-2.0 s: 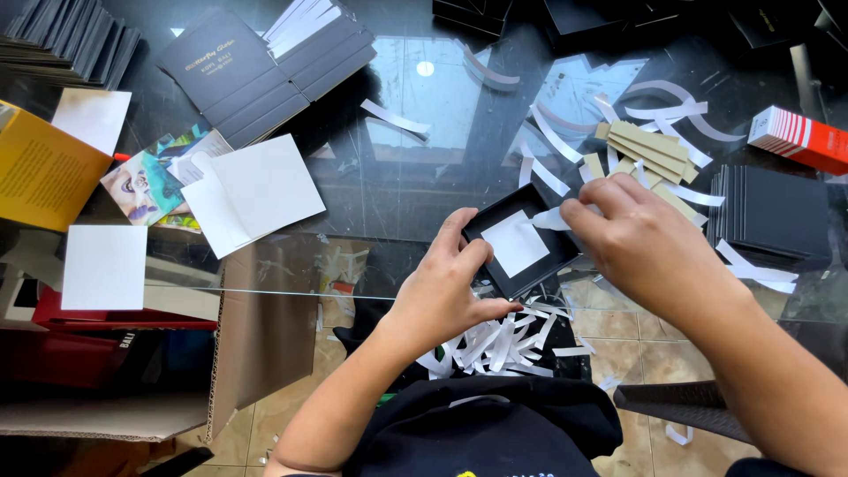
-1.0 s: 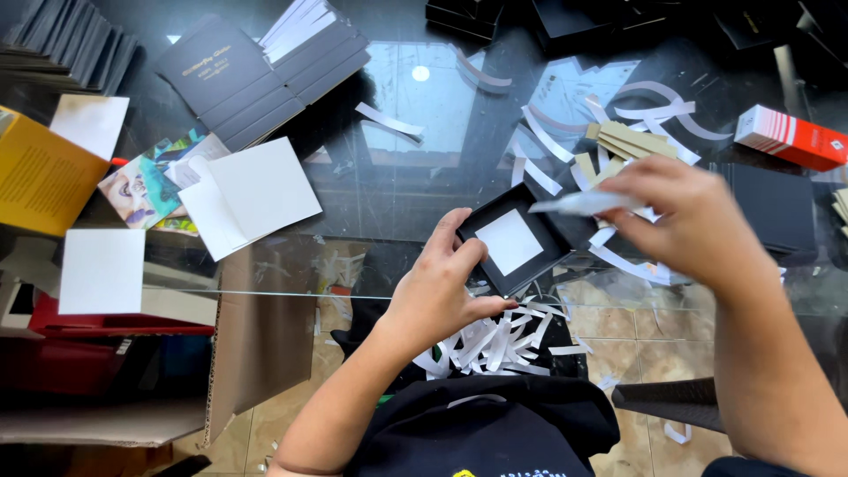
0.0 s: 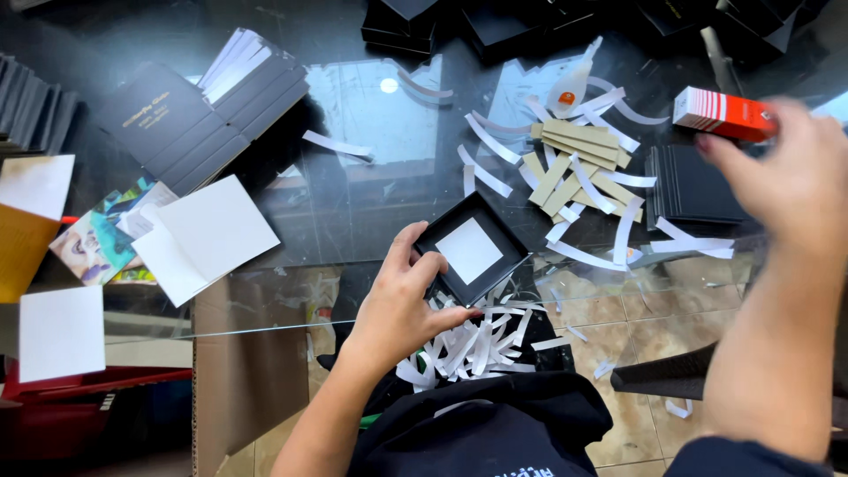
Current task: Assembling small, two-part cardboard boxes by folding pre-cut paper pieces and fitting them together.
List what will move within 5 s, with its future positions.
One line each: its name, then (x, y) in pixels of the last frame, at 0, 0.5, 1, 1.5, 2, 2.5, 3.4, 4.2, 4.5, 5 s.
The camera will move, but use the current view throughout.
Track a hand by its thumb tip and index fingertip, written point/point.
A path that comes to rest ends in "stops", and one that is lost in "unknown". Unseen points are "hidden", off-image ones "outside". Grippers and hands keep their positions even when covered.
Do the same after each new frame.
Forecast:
small black box tray: (470, 248) (481, 255) (478, 256) (478, 255) (472, 255) (480, 261) (499, 266) (488, 243) (487, 247) (495, 293)
black square insert card: (702, 183) (643, 196) (481, 251) (475, 258) (466, 260) (478, 266) (493, 272) (482, 240) (484, 252) (490, 296)
left hand: (475, 314)/(439, 282) (474, 319)/(447, 281) (466, 315)/(445, 272) (464, 318)/(441, 265) (469, 315)/(441, 246) (444, 265)/(448, 234) (454, 277)/(460, 252) (462, 266)/(453, 241) (451, 262)/(452, 232) (417, 282)/(433, 252)
right hand: (693, 142)/(752, 114) (679, 192)/(700, 165) (516, 244)/(512, 217) (501, 253)/(505, 239) (490, 244)/(490, 218) (497, 263)/(499, 234) (505, 282)/(508, 250) (491, 252)/(499, 225) (495, 276)/(500, 246) (532, 253)/(502, 233)

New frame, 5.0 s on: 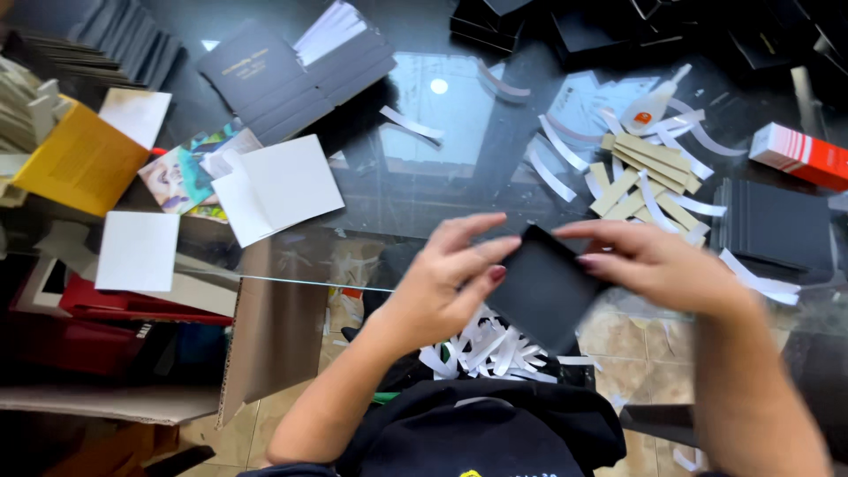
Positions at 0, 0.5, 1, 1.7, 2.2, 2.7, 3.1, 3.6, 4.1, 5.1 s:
black box blank with gold lettering: (272, 73) (272, 73) (277, 23) (506, 154) (507, 204) (493, 183) (512, 190) (536, 198) (519, 195) (510, 189)
left hand: (483, 257)/(507, 230) (327, 115)/(309, 116) (252, 60)/(262, 68) (475, 219)/(480, 225) (414, 264)/(437, 187) (474, 248)/(491, 231) (472, 257)/(479, 249) (495, 279)/(487, 270) (473, 262)/(472, 260) (483, 244)/(488, 226)
right hand: (593, 254)/(563, 230) (754, 153)/(729, 119) (544, 225)/(528, 214) (534, 193)/(578, 144) (545, 248)/(573, 249) (541, 248)/(528, 237) (529, 250)/(527, 247) (562, 237)/(541, 224) (530, 257)/(522, 251) (539, 249)/(536, 237)

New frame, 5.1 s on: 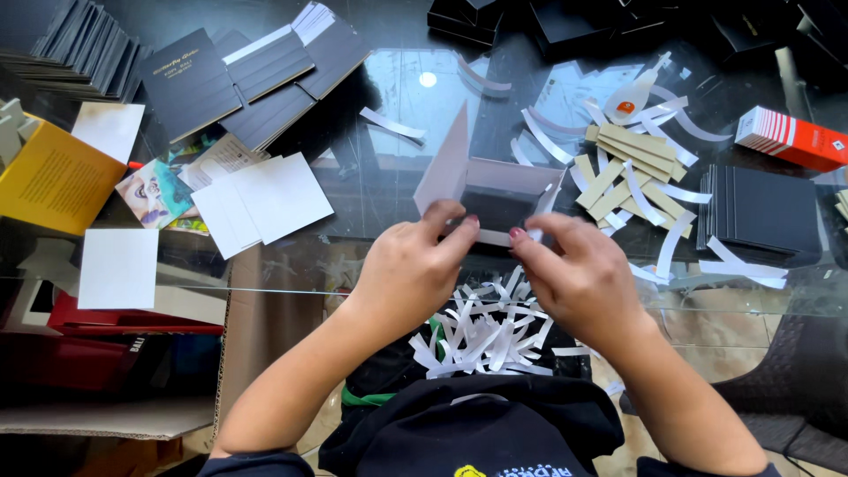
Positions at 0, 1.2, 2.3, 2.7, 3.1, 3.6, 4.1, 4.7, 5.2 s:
black box blank with gold lettering: (488, 192) (534, 208) (507, 214) (518, 200) (503, 190) (460, 210) (469, 206) (451, 207) (492, 232)
white tape backing strip: hidden hidden hidden hidden hidden (626, 208) (598, 234) (598, 234) hidden
left hand: (464, 248)/(468, 231) (483, 274)/(517, 228) (491, 279)/(489, 210) (487, 244)/(527, 237) (470, 251)/(508, 219) (468, 293)/(428, 194) (486, 295)/(441, 187) (486, 268)/(429, 186) (434, 306)/(421, 183)
right hand: (520, 251)/(516, 240) (537, 280)/(524, 249) (524, 286)/(512, 235) (517, 265)/(509, 239) (515, 276)/(512, 223) (621, 260)/(622, 243) (516, 282)/(519, 280) (506, 259)/(509, 249) (571, 272)/(540, 242)

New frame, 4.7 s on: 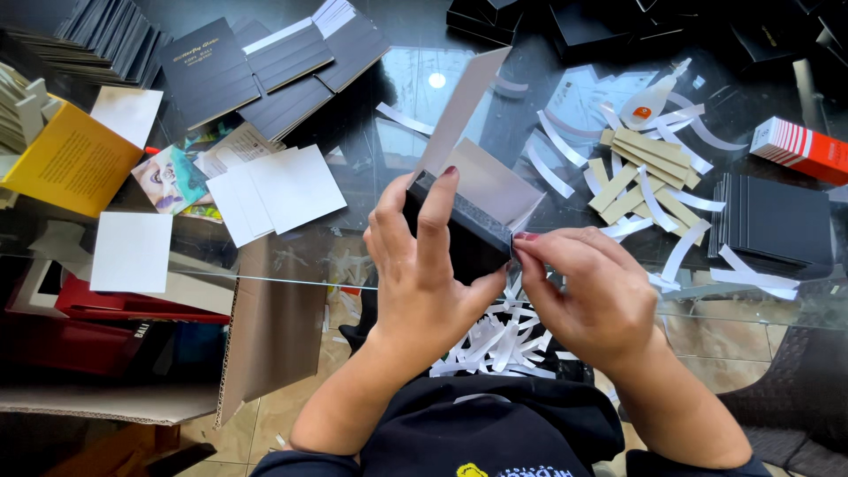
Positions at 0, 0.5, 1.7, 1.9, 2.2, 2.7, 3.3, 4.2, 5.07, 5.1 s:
black box blank with gold lettering: (470, 199) (512, 225) (517, 225) (503, 225) (508, 224) (488, 219) (489, 208) (484, 204) (466, 199) (462, 197)
white tape backing strip: hidden hidden (551, 239) (538, 241) (542, 241) (529, 231) (535, 225) hidden hidden hidden
left hand: (502, 262)/(450, 176) (451, 296)/(442, 174) (503, 287)/(519, 284) (510, 296)/(524, 291) (511, 292)/(527, 285) (500, 281)/(518, 281) (493, 272)/(519, 272) (465, 292)/(462, 244) (458, 274)/(443, 224) (454, 272)/(441, 222)
right hand: (524, 253)/(528, 243) (589, 268)/(559, 236) (559, 277)/(558, 259) (542, 289)/(538, 272) (549, 270)/(547, 272) (538, 276)/(530, 261) (550, 258)/(550, 257) (523, 266)/(515, 252) (507, 259)/(520, 263) (509, 263)/(519, 266)

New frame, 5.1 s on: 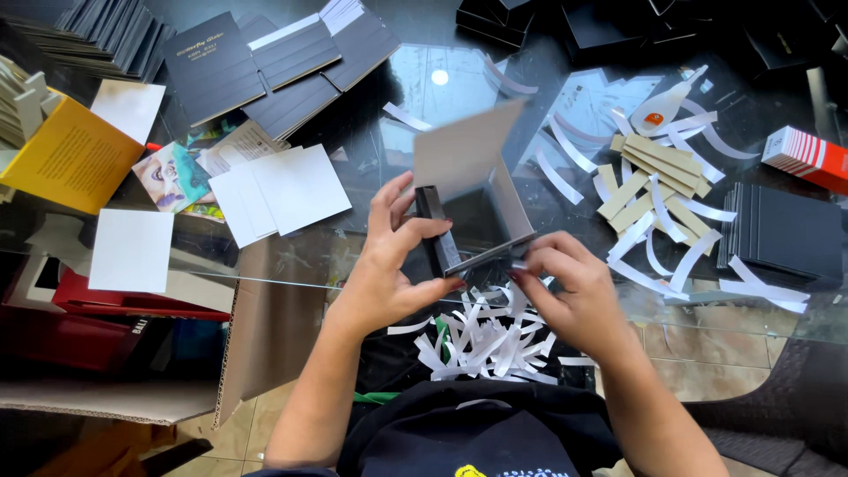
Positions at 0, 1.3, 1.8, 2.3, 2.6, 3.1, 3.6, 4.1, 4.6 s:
black box blank with gold lettering: (470, 203) (485, 216) (496, 234) (487, 233) (485, 236) (480, 236) (482, 235) (475, 229) (468, 241)
left hand: (460, 280)/(448, 229) (459, 276)/(449, 236) (462, 291)/(447, 244) (460, 293)/(430, 221) (459, 301)/(448, 225) (457, 309)/(443, 238) (462, 303)/(446, 235) (461, 300)/(440, 228) (463, 303)/(444, 203)
right hand: (515, 270)/(526, 274) (521, 262)/(530, 245) (516, 260)/(545, 242) (527, 266)/(507, 234) (529, 265)/(504, 239) (530, 265)/(498, 248) (521, 267)/(494, 265) (513, 272)/(501, 267) (453, 299)/(452, 221)

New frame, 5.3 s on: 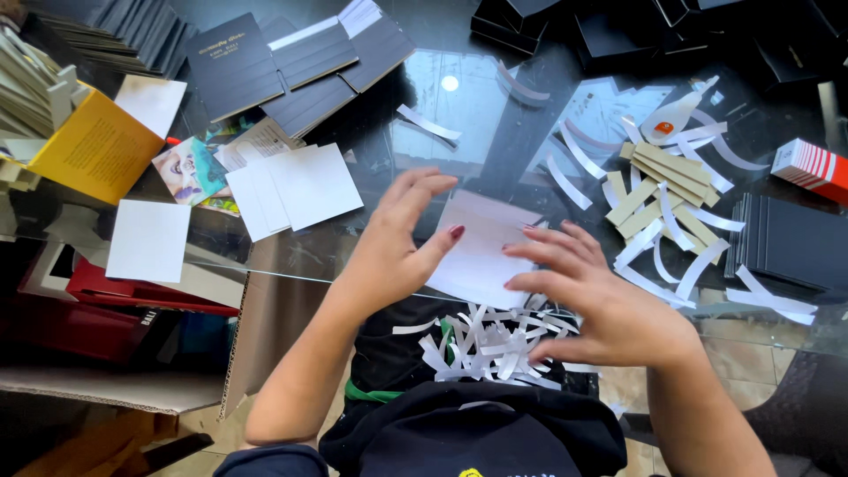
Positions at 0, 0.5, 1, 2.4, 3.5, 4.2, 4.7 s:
black box blank with gold lettering: (482, 249) (502, 287) (501, 291) (511, 297) (510, 282) (516, 294) (541, 248)
left hand: (458, 235)/(456, 188) (469, 232)/(479, 236) (453, 248)/(453, 251) (481, 240)/(497, 238) (483, 254)/(496, 223) (459, 230)/(459, 226) (315, 193)/(269, 176)
right hand: (534, 345)/(512, 283) (509, 235)/(497, 226) (513, 252)/(506, 215) (538, 242)/(516, 229) (553, 241)/(537, 236) (545, 242)/(535, 240) (565, 211)/(566, 195)

